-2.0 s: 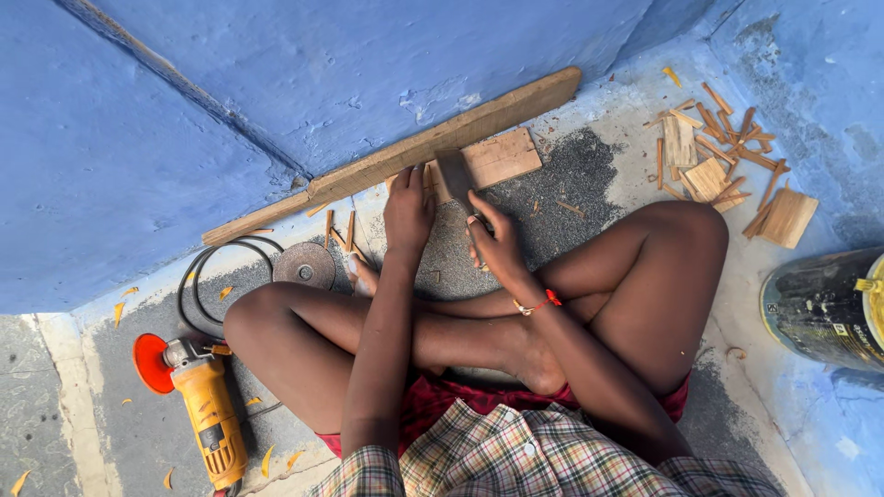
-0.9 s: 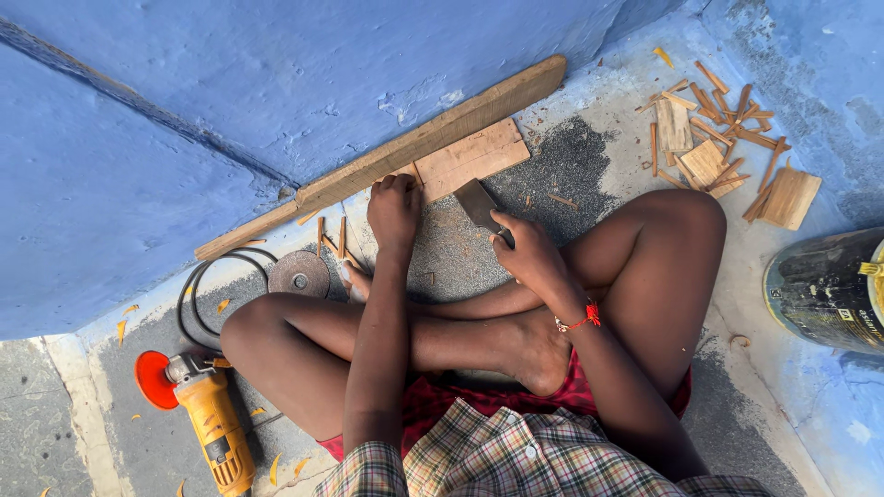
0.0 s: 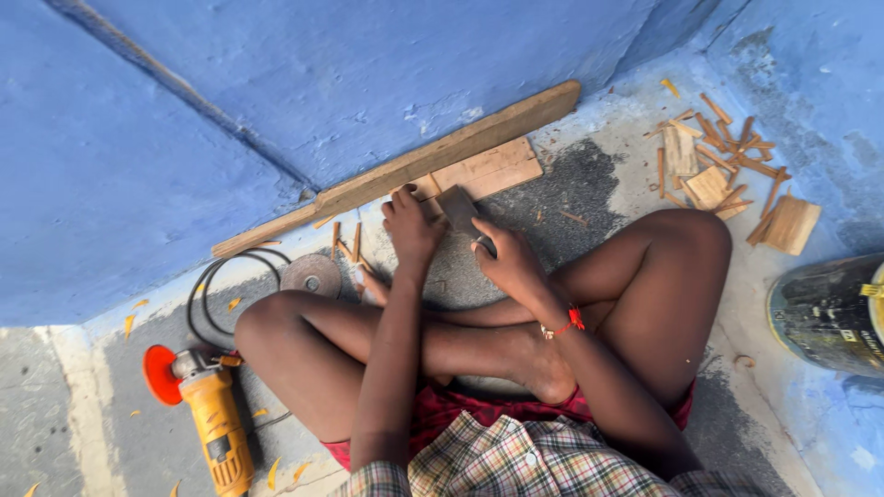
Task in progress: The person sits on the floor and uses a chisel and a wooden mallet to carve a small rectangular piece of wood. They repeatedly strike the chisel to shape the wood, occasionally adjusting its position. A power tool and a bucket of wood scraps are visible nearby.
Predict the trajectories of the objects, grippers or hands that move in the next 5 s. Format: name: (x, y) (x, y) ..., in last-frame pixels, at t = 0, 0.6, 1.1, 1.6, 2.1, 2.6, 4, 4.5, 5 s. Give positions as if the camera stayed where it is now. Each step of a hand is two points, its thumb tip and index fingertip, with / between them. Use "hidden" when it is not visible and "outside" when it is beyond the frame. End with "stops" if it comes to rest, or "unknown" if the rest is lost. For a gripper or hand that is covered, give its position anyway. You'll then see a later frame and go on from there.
wide flat-bladed chisel: (470, 225) (468, 217) (463, 207) (461, 211) (464, 218) (464, 207) (461, 213) (457, 214) (460, 221)
left hand: (445, 222)/(413, 189) (470, 227)/(449, 192) (465, 218)/(451, 181) (458, 212)/(448, 177) (462, 224)/(453, 189) (460, 219)/(451, 181) (456, 222)/(447, 189) (454, 222)/(446, 186) (457, 228)/(449, 192)
right hand: (473, 243)/(473, 215) (465, 225)/(468, 213) (470, 225)/(473, 208) (467, 234)/(467, 209) (469, 238)/(468, 220) (471, 229)/(467, 217) (467, 240)/(462, 228) stops

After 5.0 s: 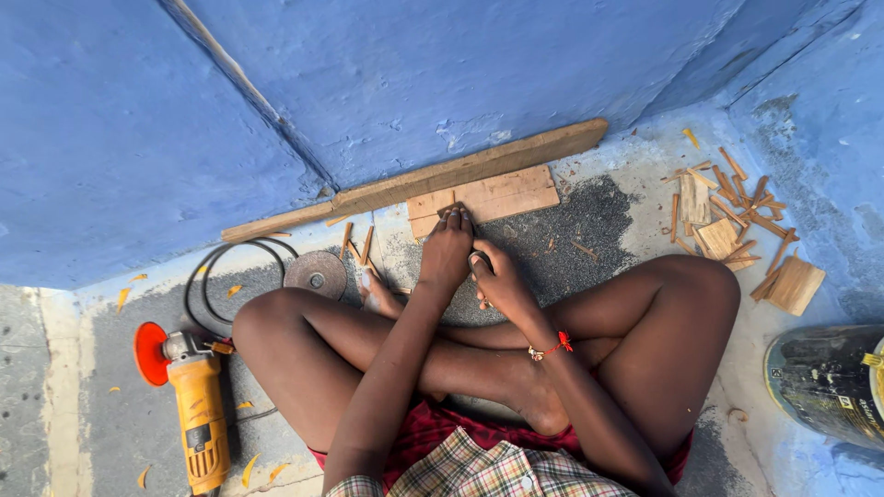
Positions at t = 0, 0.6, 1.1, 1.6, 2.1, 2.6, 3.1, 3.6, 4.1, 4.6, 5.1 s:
wide flat-bladed chisel: (467, 240) (461, 240) (521, 225) (505, 236) (496, 243) (484, 249) (477, 246) (474, 241) (478, 245) (470, 231) (470, 241)
left hand: (462, 247)/(460, 210) (452, 235)/(453, 201) (451, 231)/(439, 218) (447, 220)/(438, 221) (458, 222)/(435, 215) (451, 222)/(437, 218) (449, 221)/(443, 225) stops
right hand: (470, 261)/(468, 247) (467, 256)/(465, 237) (515, 249)/(522, 220) (494, 263)/(502, 233) (491, 269)/(496, 237) (491, 274)/(487, 242) (483, 268)/(481, 241) (477, 267)/(475, 240) stops

